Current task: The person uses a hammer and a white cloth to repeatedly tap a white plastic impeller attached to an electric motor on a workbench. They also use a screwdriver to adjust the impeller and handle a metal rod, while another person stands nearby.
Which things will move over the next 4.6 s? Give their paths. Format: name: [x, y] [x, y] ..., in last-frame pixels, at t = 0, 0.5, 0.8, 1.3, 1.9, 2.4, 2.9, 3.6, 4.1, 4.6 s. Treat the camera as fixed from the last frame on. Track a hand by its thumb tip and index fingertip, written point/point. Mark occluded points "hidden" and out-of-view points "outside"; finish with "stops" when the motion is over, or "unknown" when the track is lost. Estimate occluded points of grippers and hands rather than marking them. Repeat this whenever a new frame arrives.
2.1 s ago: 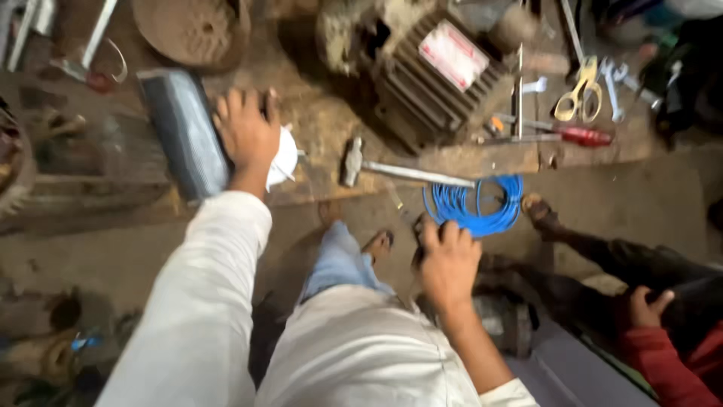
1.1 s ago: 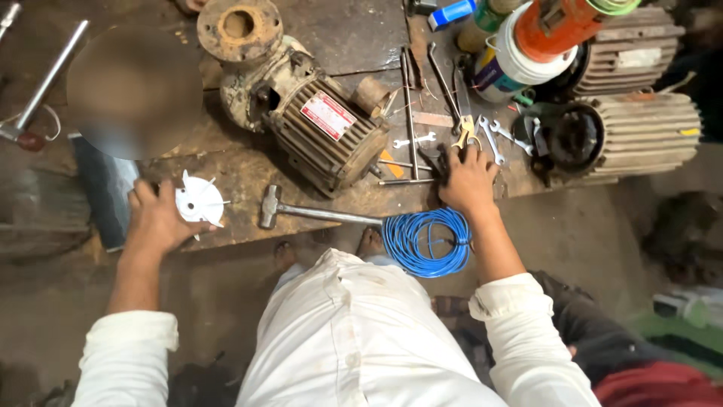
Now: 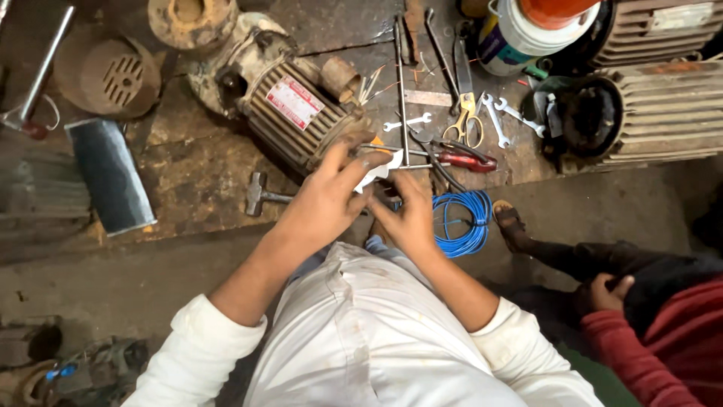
white plastic impeller: [380, 170] [435, 131] outside [408, 166] [371, 175] [377, 181] [372, 180] [374, 170] stops
metal-handled hammer: [277, 198] [277, 198] [277, 198] [277, 198] [277, 198] [277, 198] [277, 198] [277, 198] [274, 207] [331, 254]
left hand: [368, 192]/[385, 157] [373, 239]/[372, 205] [412, 320]/[393, 289] [300, 195]/[289, 174] [356, 196]/[339, 178] [352, 197]/[340, 182] [349, 198]/[339, 189] [352, 200]/[340, 191] [355, 198]/[346, 183] [355, 197]/[348, 181]
right hand: [368, 198]/[381, 177] [441, 152]/[454, 129] outside [410, 185]/[427, 151] [376, 199]/[387, 181] [382, 208]/[391, 193] [375, 205]/[384, 195] [367, 194]/[379, 182] [310, 234]/[303, 213] [330, 259]/[340, 245]

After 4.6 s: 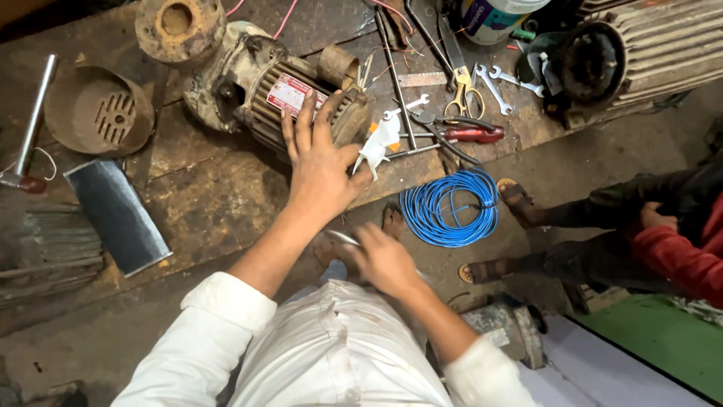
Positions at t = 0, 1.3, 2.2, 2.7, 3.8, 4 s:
metal-handled hammer: [352, 242] [450, 210] [458, 212] [400, 188] [388, 187] [437, 209]
left hand: [369, 175]/[358, 160] [369, 174]/[357, 163] [370, 170]/[358, 162] [362, 167]/[349, 159] [353, 169]/[340, 161] [353, 169]/[340, 163]
right hand: [351, 249]/[357, 233] [461, 218]/[430, 220] [461, 220]/[442, 210] [418, 203]/[408, 196] [386, 199]/[389, 194] [433, 206]/[416, 200]

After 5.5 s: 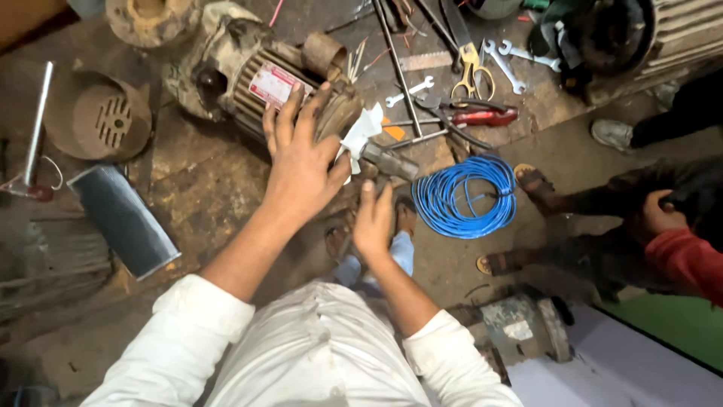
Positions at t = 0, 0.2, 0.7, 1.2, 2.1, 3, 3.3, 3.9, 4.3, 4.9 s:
white plastic impeller: [361, 135] [359, 136] [358, 137] [361, 137] [380, 177] [410, 186] [413, 182] [374, 166] [367, 163] [360, 162]
metal-handled hammer: [382, 181] [417, 194] [379, 183] [412, 190] [479, 247] [485, 294] [481, 296] [441, 240] [446, 239] [390, 210]
left hand: [347, 160]/[332, 154] [343, 159]/[330, 156] [341, 160]/[327, 154] [348, 162]/[333, 145] [367, 213]/[379, 161] [394, 207]/[432, 144] [390, 209]/[424, 148] [349, 192]/[374, 147] [341, 187]/[365, 144] [332, 184]/[358, 145]
right hand: [379, 191]/[397, 184] [413, 197]/[393, 194] [372, 193]/[390, 189] [407, 195]/[402, 200] [473, 248]/[468, 253] [474, 299]/[471, 302] [470, 300]/[472, 302] [419, 233]/[412, 227] [425, 233]/[414, 229] [383, 224]/[384, 222]

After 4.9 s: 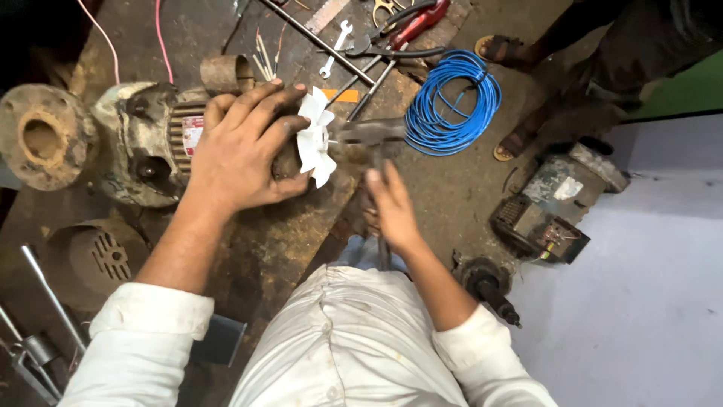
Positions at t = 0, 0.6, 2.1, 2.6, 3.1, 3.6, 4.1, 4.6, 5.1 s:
metal-handled hammer: [376, 161] [385, 160] [388, 162] [361, 158] [398, 172] [397, 154] [356, 160] [406, 170] [379, 161]
right hand: [378, 176]/[378, 174] [382, 165]/[392, 155] [382, 175]/[379, 170] [371, 175]/[371, 161] [393, 180]/[403, 158] [391, 171]/[379, 172] [368, 174]/[364, 171] [396, 173]/[386, 180] [374, 177]/[371, 179]

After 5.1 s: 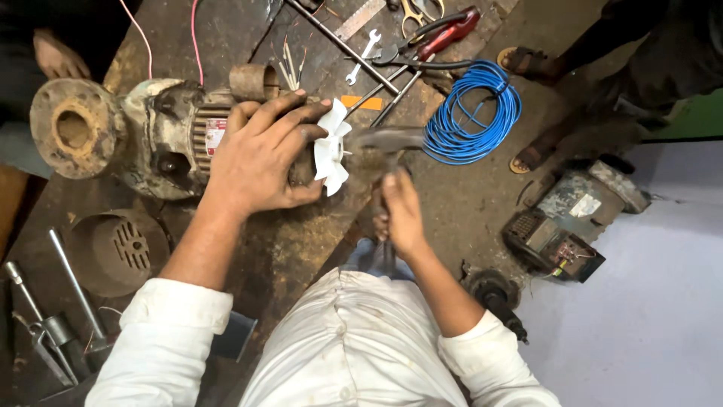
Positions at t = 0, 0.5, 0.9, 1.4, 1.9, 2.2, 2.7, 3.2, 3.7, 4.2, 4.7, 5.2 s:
metal-handled hammer: [391, 165] [377, 168] [401, 168] [378, 166] [401, 183] [390, 178] [427, 177] [440, 178] [397, 180] [423, 173] [400, 166] [390, 175]
left hand: [319, 180]/[318, 132] [319, 182]/[317, 135] [321, 181]/[319, 131] [321, 181]/[319, 129] [321, 181]/[319, 129] [320, 182]/[318, 129] [343, 183]/[337, 130] [371, 188]/[363, 126] [370, 192]/[363, 131] [362, 191]/[351, 129] [356, 190]/[347, 130] [357, 187]/[350, 127]
right hand: [385, 181]/[382, 183] [386, 175]/[382, 175] [394, 181]/[386, 184] [384, 179]/[376, 188] [388, 184]/[380, 190] [383, 184]/[374, 181] [435, 186]/[424, 193] [470, 187]/[457, 193] [442, 184]/[424, 191] [450, 172]/[429, 184] [422, 172]/[407, 180] [412, 185]/[405, 192]

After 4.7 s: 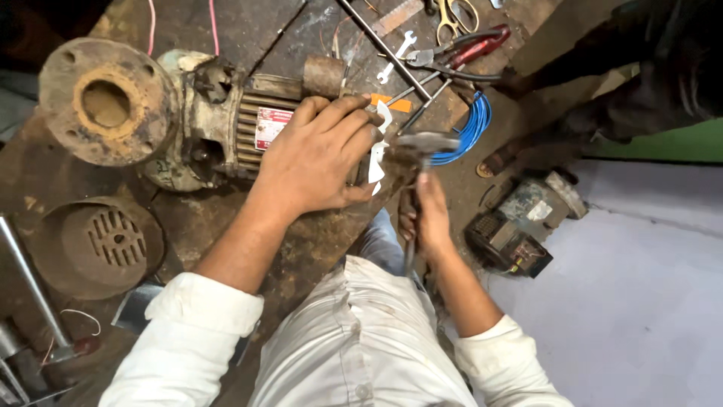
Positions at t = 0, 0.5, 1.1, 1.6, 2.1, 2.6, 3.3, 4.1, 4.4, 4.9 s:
white plastic impeller: [378, 147] [379, 146] [380, 145] [380, 142] [373, 140] [356, 138] [356, 138] [356, 138] [356, 138] [360, 125]
metal-handled hammer: [420, 172] [413, 181] [423, 183] [436, 217] [353, 204] [382, 193] stops
left hand: [366, 191]/[367, 131] [368, 188]/[371, 128] [376, 189]/[379, 126] [385, 186]/[386, 122] [364, 172]/[363, 109] [367, 166]/[345, 101] [357, 149]/[342, 95] [355, 144]/[337, 92] [363, 138]/[339, 91] [372, 134]/[357, 88]
right hand: [422, 176]/[405, 182] [414, 188]/[403, 194] [426, 189]/[415, 198] [428, 229]/[440, 221] [374, 208]/[369, 193] [376, 46]/[360, 32] [383, 18]/[380, 3] [377, 18]/[376, 10] [402, 32]/[399, 22] [393, 109]/[389, 101]

